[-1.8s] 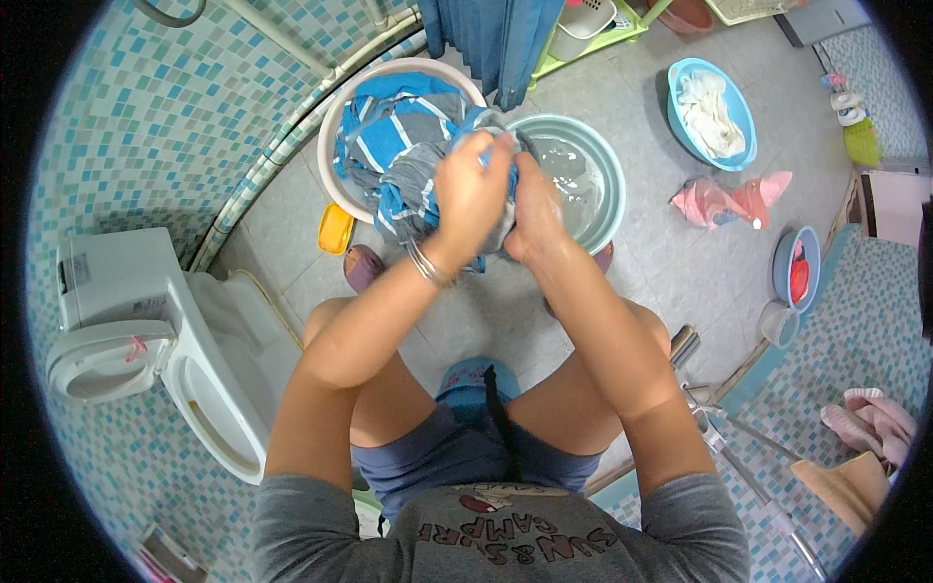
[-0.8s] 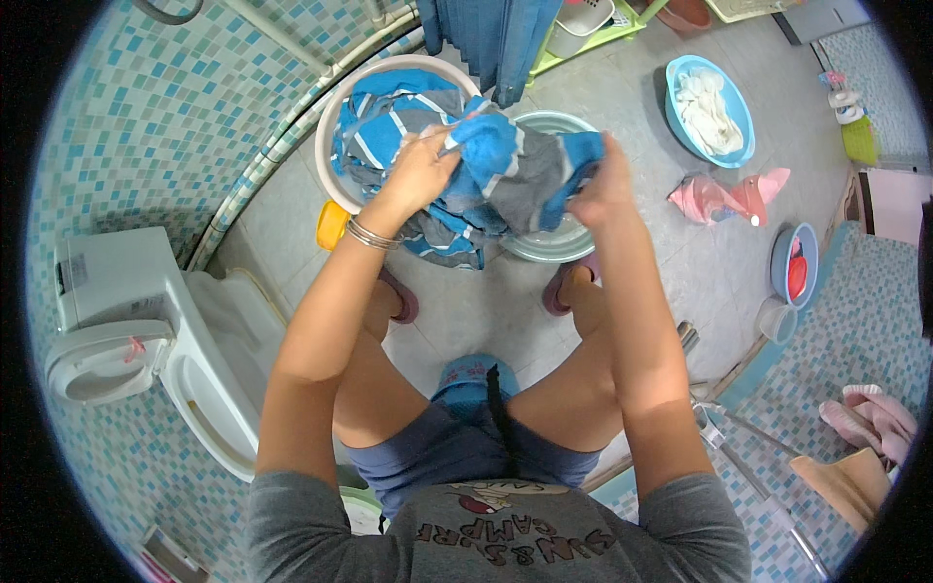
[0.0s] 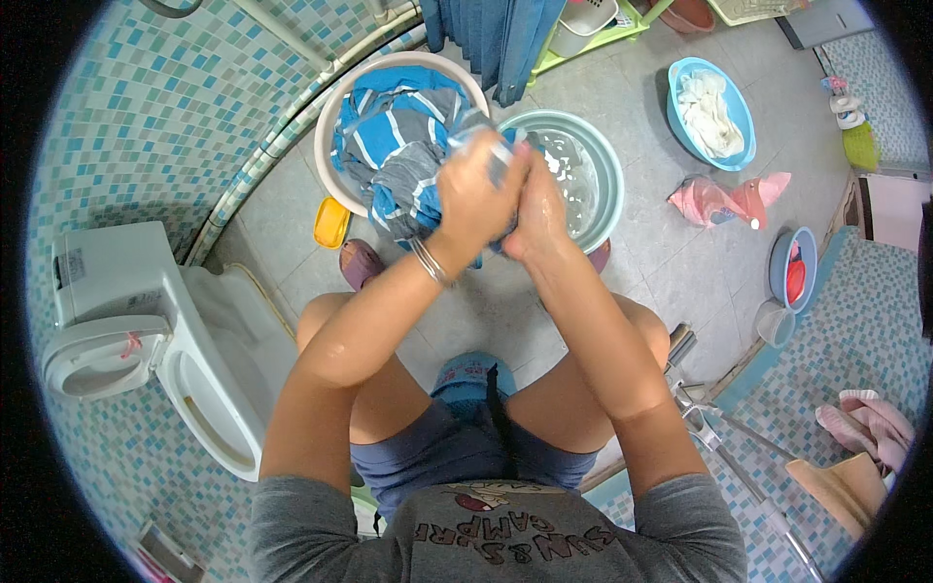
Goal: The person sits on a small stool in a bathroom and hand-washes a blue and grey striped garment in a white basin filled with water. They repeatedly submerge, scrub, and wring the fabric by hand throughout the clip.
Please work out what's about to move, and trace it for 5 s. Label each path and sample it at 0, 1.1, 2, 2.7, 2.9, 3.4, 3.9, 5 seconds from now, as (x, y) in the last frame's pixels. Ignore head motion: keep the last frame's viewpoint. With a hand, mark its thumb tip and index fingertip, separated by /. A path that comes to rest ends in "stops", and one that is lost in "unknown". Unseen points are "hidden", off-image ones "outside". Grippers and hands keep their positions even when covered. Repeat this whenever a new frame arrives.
left hand: (525, 155)/(506, 157) (562, 198)/(543, 198) (499, 135)/(494, 146) (512, 144)/(503, 153) (554, 185)/(540, 192) (511, 140)/(509, 154) (499, 126)/(492, 143) (493, 119)/(493, 146)
right hand: (519, 152)/(499, 158) (527, 159)/(510, 163) (519, 156)/(494, 161) (518, 160)/(497, 164) (544, 139)/(524, 149) (524, 145)/(507, 167) (519, 156)/(496, 166) (502, 167)/(485, 191)

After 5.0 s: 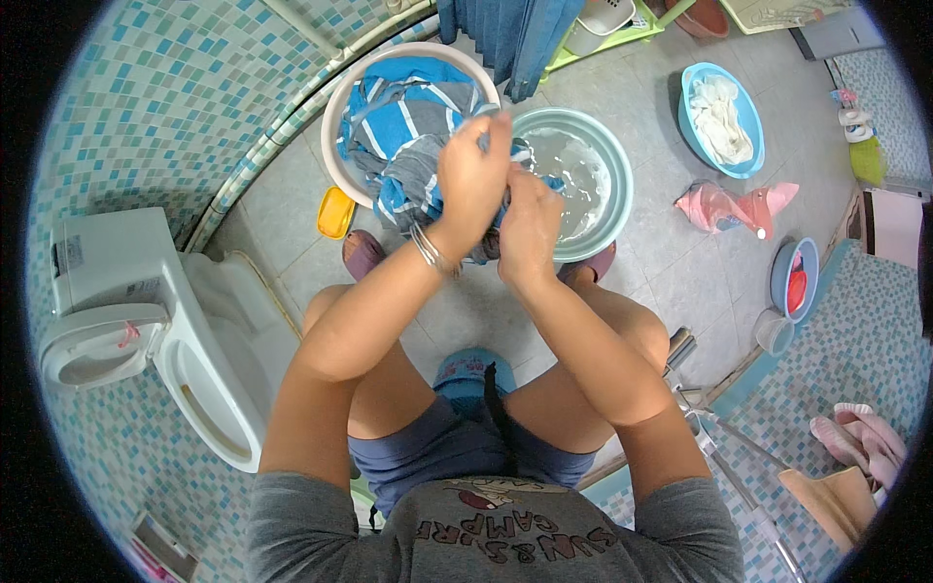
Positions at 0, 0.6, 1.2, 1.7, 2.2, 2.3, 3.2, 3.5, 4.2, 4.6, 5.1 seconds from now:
blue and grey striped garment: (417, 153) (428, 151) (466, 184) (483, 169) (425, 156) stops
left hand: (506, 118)/(504, 145) (537, 145)/(531, 155) (508, 108)/(510, 138) (489, 151)/(480, 136) (535, 109)/(521, 106) (564, 144)/(549, 141) (517, 105)/(513, 126) (546, 133)/(538, 145) (544, 130)/(538, 145) (521, 111)/(517, 137) (559, 155)/(549, 174)
right hand: (513, 167)/(495, 190) (535, 139)/(517, 149) (543, 143)/(584, 106) (599, 132)/(589, 127) (543, 139)/(520, 151) (556, 134)/(533, 147) (527, 152)/(513, 151) (539, 146)/(527, 156) (535, 147)/(519, 146) (533, 152)/(510, 150) (553, 141)/(536, 148)

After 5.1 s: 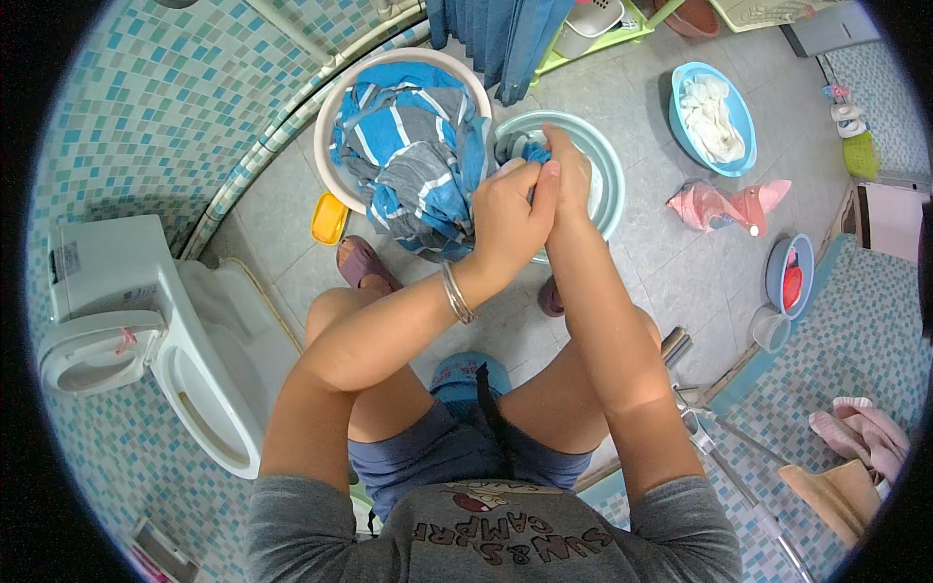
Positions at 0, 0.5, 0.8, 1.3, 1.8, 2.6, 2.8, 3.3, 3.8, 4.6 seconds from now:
blue and grey striped garment: (421, 159) (424, 155) (422, 155) (416, 156) (425, 156) (459, 161) (473, 151) (473, 168) (413, 164) (423, 157)
left hand: (551, 158)/(541, 177) (519, 128)/(517, 149) (529, 139)/(524, 160) (518, 130)/(512, 152) (541, 149)/(532, 165) (479, 230)/(472, 199) (479, 181)/(488, 167) (458, 113)/(478, 118) (498, 130)/(496, 141) (540, 144)/(528, 155)
right hand: (545, 144)/(529, 152) (528, 153)/(507, 164) (535, 146)/(517, 157) (526, 158)/(503, 172) (543, 138)/(518, 150) (625, 104)/(624, 126) (578, 127)/(593, 127) (582, 136)/(583, 127) (593, 115)/(565, 122) (533, 136)/(513, 142)

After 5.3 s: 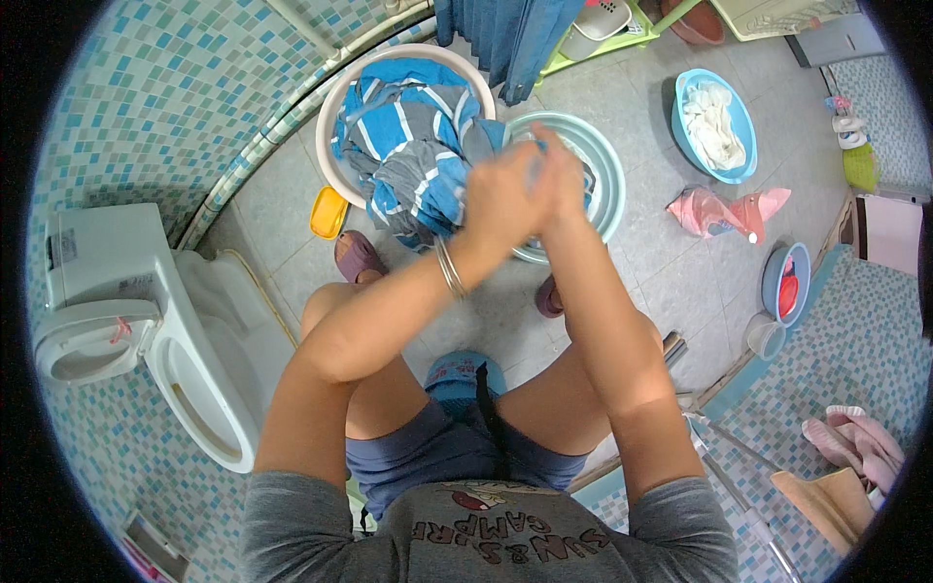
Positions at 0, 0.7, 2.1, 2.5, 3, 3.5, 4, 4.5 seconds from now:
blue and grey striped garment: (423, 153) (423, 154) (480, 155) (468, 162) (428, 159) stops
left hand: (546, 148)/(527, 158) (541, 148)/(528, 160) (453, 116)/(462, 123) (467, 117)/(454, 95) (562, 166)/(545, 160) (585, 197)/(563, 178) (569, 176)/(546, 166) (550, 148)/(530, 154)
right hand: (536, 133)/(515, 144) (530, 133)/(515, 146) (606, 112)/(597, 119) (595, 107)/(575, 110) (568, 131)/(544, 130) (558, 130)/(535, 138) (549, 127)/(522, 143) (548, 130)/(522, 138)

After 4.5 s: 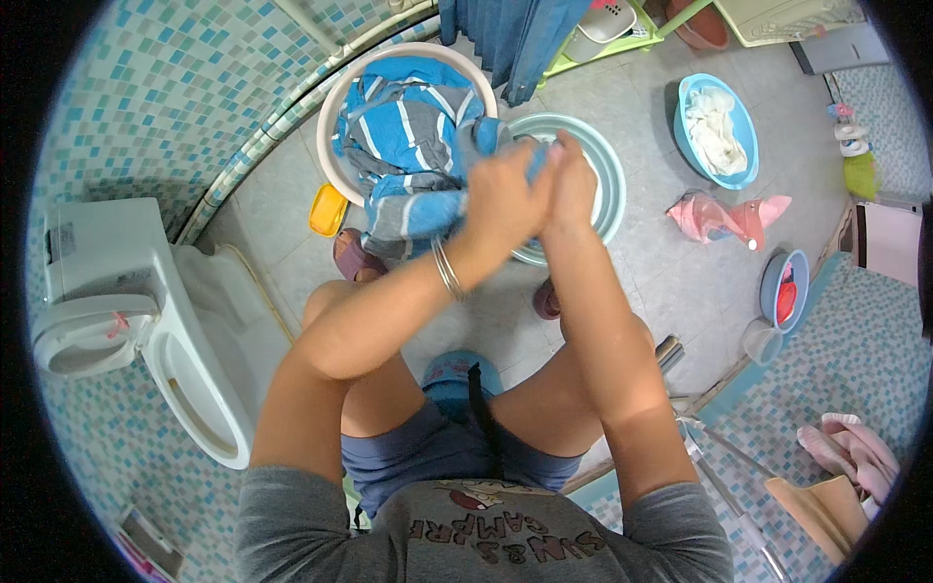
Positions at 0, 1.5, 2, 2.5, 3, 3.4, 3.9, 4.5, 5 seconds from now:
left hand: (555, 151)/(534, 156) (568, 160)/(547, 163) (542, 127)/(523, 145) (535, 133)/(521, 149) (549, 138)/(531, 152) (529, 119)/(512, 140) (542, 133)/(523, 153) (579, 177)/(557, 179) (580, 178)/(555, 181)
right hand: (552, 131)/(526, 139) (554, 133)/(531, 139) (554, 136)/(534, 140) (546, 141)/(524, 144) (553, 140)/(529, 145) (535, 145)/(518, 151) (545, 145)/(521, 146) (558, 144)/(535, 151) (558, 142)/(536, 148)

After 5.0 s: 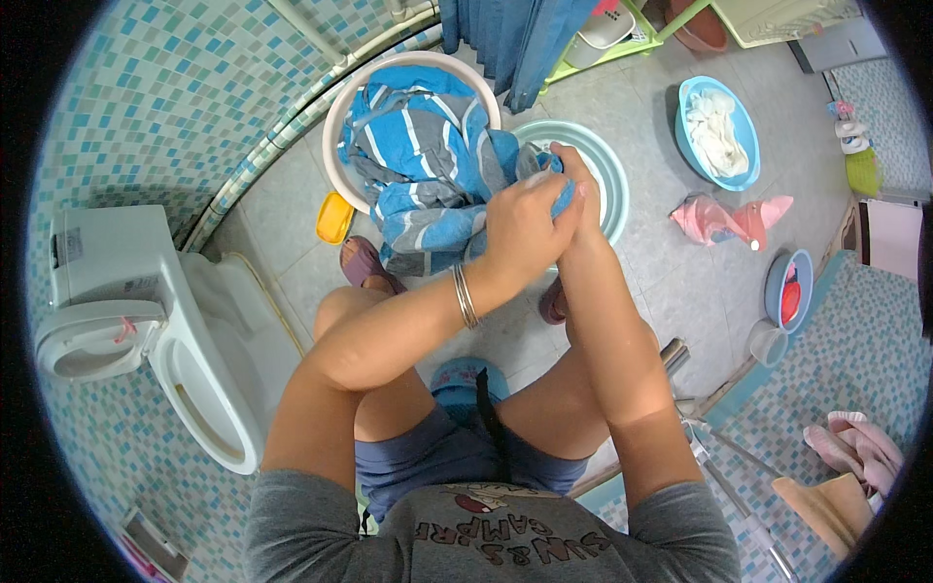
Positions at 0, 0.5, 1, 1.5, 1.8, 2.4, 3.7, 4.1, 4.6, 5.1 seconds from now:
blue and grey striped garment: (439, 168) (439, 165) (440, 166) (436, 165) (437, 166) (436, 166) (433, 167) (438, 166) (457, 155) (440, 170)
left hand: (582, 184)/(558, 187) (574, 175)/(556, 174) (575, 174)/(553, 180) (559, 150)/(541, 164) (565, 163)/(548, 174) (570, 165)/(550, 173) (531, 122)/(530, 148) (560, 164)/(543, 137) (480, 188)/(479, 182) (560, 176)/(557, 170)
right hand: (561, 150)/(540, 155) (560, 156)/(536, 155) (565, 149)/(541, 158) (557, 151)/(532, 158) (562, 150)/(541, 159) (559, 150)/(537, 156) (586, 140)/(585, 133) (548, 162)/(550, 157) (613, 120)/(593, 131) (567, 137)/(544, 141)

